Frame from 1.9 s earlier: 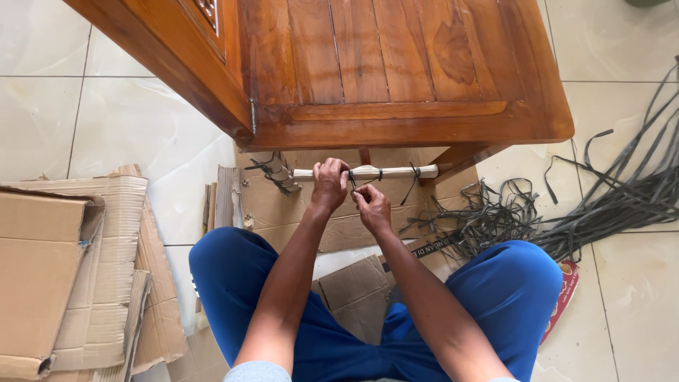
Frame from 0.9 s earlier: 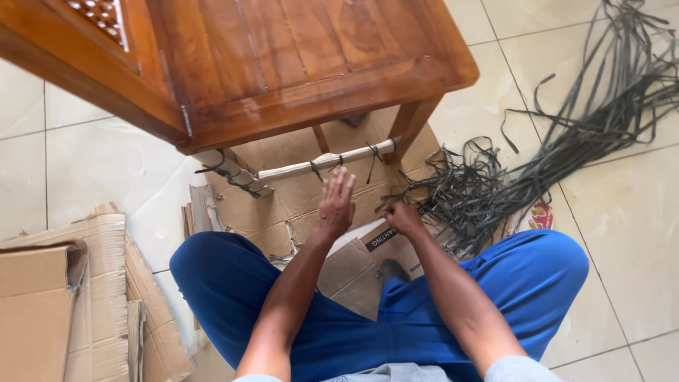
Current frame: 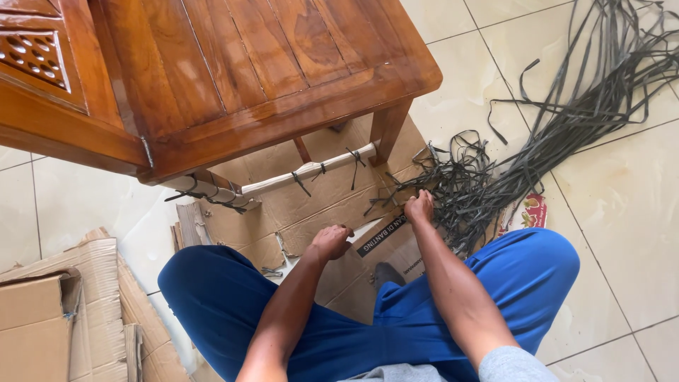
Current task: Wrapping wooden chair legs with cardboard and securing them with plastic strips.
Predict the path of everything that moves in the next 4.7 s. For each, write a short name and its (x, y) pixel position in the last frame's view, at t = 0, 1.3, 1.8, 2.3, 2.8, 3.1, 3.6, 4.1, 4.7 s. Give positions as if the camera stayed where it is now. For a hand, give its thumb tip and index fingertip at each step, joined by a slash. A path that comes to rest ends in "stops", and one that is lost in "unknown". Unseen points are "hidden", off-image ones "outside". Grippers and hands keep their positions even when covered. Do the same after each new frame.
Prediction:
short black plastic strip: (416, 193) (344, 226) (319, 221) (294, 213) (291, 223) (283, 206) (279, 211) (274, 205) (262, 195)
left hand: (348, 244)/(351, 237) (340, 220)/(343, 219) (311, 213)/(311, 213) (279, 204)/(279, 203) (257, 193)/(256, 179) (258, 193)/(261, 188) (265, 183)/(269, 183) (267, 185)/(259, 177) (256, 190)/(257, 187)
right hand: (415, 197)/(419, 190) (347, 231)/(342, 227) (329, 235)/(329, 230) (297, 219)/(300, 216) (305, 227)/(307, 227) (285, 204)/(283, 199) (269, 202)/(269, 200) (268, 204)/(268, 202) (268, 205)/(262, 204)

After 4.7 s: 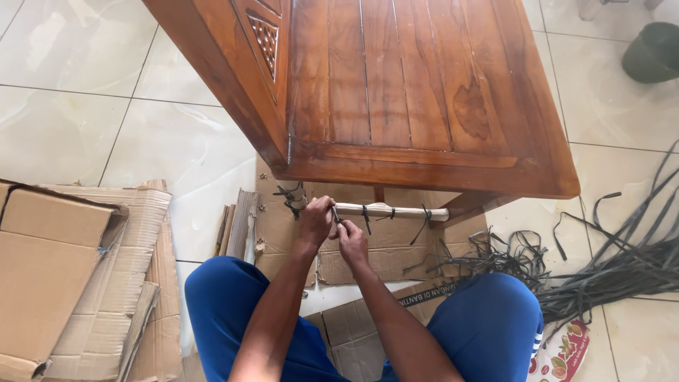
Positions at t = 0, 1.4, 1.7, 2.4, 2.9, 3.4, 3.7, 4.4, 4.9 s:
left hand: (330, 208)/(333, 206) (338, 220)/(338, 220) (339, 219)/(339, 218) (336, 214)/(337, 213) (336, 217)/(342, 210) (337, 211)/(341, 208) (335, 209)/(344, 204) (342, 207)/(346, 204) (341, 210)/(344, 208)
right hand: (338, 227)/(332, 224) (341, 203)/(336, 201) (340, 198)/(339, 197) (343, 225)/(345, 220) (337, 225)/(336, 217) (337, 225)/(337, 224) (337, 224)/(340, 223) (342, 224)/(342, 222) (348, 220)/(348, 219)

